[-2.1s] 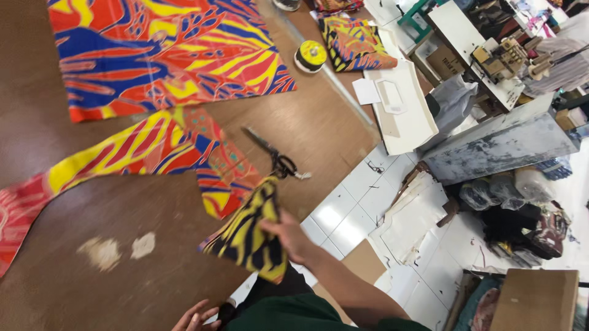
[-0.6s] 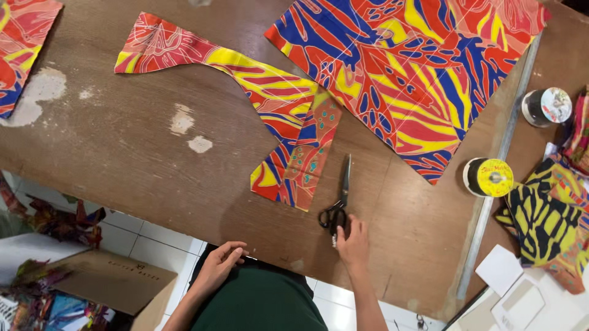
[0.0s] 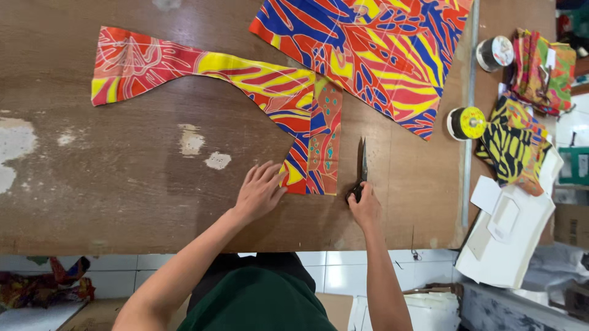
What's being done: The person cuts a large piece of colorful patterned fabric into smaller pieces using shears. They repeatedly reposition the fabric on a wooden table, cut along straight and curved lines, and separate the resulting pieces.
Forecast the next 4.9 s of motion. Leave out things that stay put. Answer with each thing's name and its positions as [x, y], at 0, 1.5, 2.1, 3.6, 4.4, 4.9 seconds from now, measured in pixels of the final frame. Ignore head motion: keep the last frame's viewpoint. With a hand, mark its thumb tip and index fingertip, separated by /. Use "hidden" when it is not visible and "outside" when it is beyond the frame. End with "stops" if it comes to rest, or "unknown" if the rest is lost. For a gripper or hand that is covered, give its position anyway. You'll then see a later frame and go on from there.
black-handled shears: [363, 177] [350, 178] stops
L-shaped red, yellow and blue fabric piece: [274, 90] [214, 180] [212, 188] [235, 217] [223, 211] [214, 216]
left hand: [283, 190]/[282, 173] [224, 241]/[204, 223] [170, 232]/[155, 211] [141, 177]/[139, 158] [123, 142]/[106, 122] [179, 206]/[159, 186]
right hand: [352, 195]/[363, 185] [287, 145]/[289, 141] [218, 109]/[217, 86] [321, 171]/[327, 153] [319, 171]/[327, 152] [301, 176]/[312, 155]

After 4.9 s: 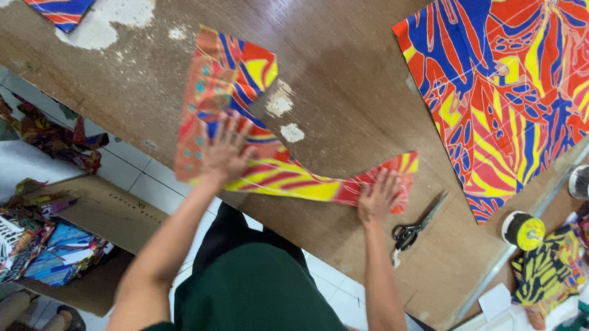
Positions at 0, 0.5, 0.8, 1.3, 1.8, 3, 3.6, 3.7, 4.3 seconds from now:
black-handled shears: [419, 225] [419, 225] [419, 225] [419, 225] [463, 235] [457, 248] [460, 248] [459, 247] [453, 250]
L-shaped red, yellow and blue fabric piece: [267, 168] [246, 159] [254, 160] [261, 163] [245, 159] [288, 176] [309, 187] [309, 187] [314, 189]
left hand: [254, 145]/[248, 118] [229, 83]/[220, 56] [242, 135]/[238, 104] [248, 154]/[247, 124] [369, 232]/[380, 210] [403, 259]/[403, 262] [400, 246]/[402, 253] stops
right hand: [364, 182]/[385, 169] [363, 179]/[383, 167] [362, 179]/[382, 168] [390, 204]/[408, 195] [416, 235]/[436, 230] [450, 257]/[455, 258] [457, 258]/[461, 255] [455, 258]/[460, 254] [455, 266]/[462, 260]

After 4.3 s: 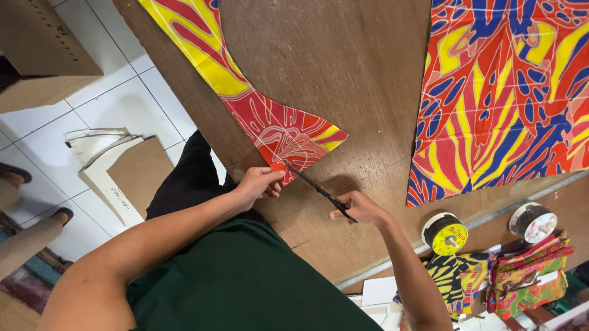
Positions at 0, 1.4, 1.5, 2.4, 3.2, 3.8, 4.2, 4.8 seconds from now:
black-handled shears: [321, 191] [287, 169] [287, 171] [272, 149] [257, 136] [270, 147] [254, 130] [250, 119]
L-shaped red, yellow and blue fabric piece: [198, 41] [199, 33] [201, 34] [207, 35] [199, 31] [191, 29] [183, 26] [187, 21]
left hand: [282, 171]/[281, 182] [284, 183]/[281, 192] [284, 183]/[282, 192] [284, 189]/[282, 196] [286, 190]/[282, 199] stops
right hand: [329, 217]/[343, 216] [287, 194]/[301, 198] [286, 192]/[299, 196] [273, 173]/[286, 182] [253, 156]/[270, 164] [272, 172]/[285, 180] [254, 155]/[271, 163] [252, 142]/[269, 152]

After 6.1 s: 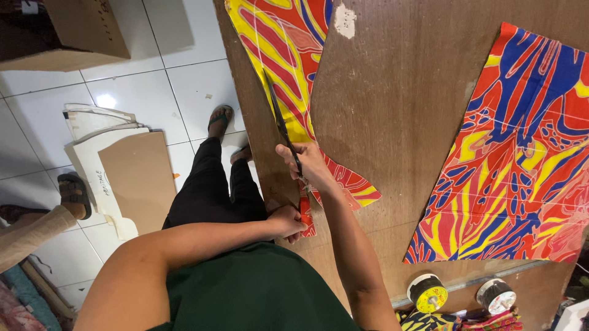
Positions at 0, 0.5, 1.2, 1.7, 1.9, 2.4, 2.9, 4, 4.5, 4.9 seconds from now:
black-handled shears: [283, 129] [273, 116] [258, 82] [253, 90] [281, 128] [204, 107] [102, 43] outside outside [162, 112]
L-shaped red, yellow and blue fabric piece: [283, 69] [276, 63] [270, 58] [258, 46] [258, 46] [258, 46] outside outside outside outside
left hand: [306, 226]/[300, 234] [306, 225]/[299, 232] [310, 225]/[301, 234] [303, 225]/[297, 232] [281, 220]/[274, 221] [156, 33]/[160, 40] outside outside outside outside
right hand: [278, 147]/[291, 163] [266, 134]/[276, 152] [254, 99]/[259, 123] [247, 113]/[254, 132] [273, 149]/[279, 162] [186, 132]/[204, 144] [60, 44]/[62, 60] outside outside [125, 112]/[117, 111]

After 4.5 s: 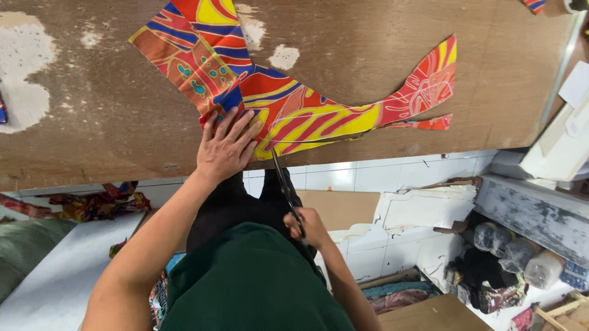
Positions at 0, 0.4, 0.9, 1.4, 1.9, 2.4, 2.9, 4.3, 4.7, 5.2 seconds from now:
black-handled shears: [288, 195] [375, 194] [469, 130] [452, 145] [456, 135] [462, 127] [472, 114] [462, 88] [452, 92] [438, 98]
L-shaped red, yellow and blue fabric piece: [299, 120] [323, 119] [335, 128] [357, 114] stops
left hand: [253, 144]/[258, 122] [303, 152]/[306, 132] [439, 154]/[445, 136] [447, 107]/[449, 83] [446, 108]/[446, 85] [447, 106]/[449, 82] [445, 108]/[445, 81] [412, 117]/[392, 103] unknown
right hand: [285, 216]/[290, 226] [369, 217]/[365, 221] [468, 153]/[463, 158] [463, 165]/[463, 171] [461, 152]/[459, 159] [470, 146]/[474, 151] [489, 133]/[501, 133] [493, 96]/[503, 81] [480, 102]/[491, 87] [467, 109]/[480, 93]

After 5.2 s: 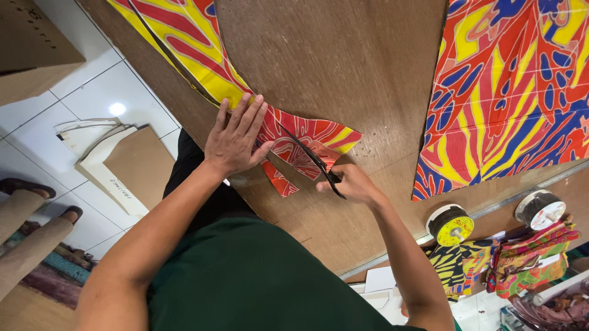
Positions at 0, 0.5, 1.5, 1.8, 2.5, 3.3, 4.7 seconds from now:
black-handled shears: [313, 157] [305, 153] [301, 147] [284, 125] [273, 114] [245, 78] [211, 31]
left hand: [272, 143]/[264, 104] [243, 114]/[232, 77] [244, 116]/[230, 75] [239, 115]/[224, 79] [237, 105]/[226, 71] outside [166, 8]/outside
right hand: [316, 189]/[339, 191] [307, 185]/[327, 188] [303, 178]/[314, 182] [284, 154]/[298, 161] [270, 141]/[283, 151] [242, 106]/[261, 118] [206, 57]/[225, 73]

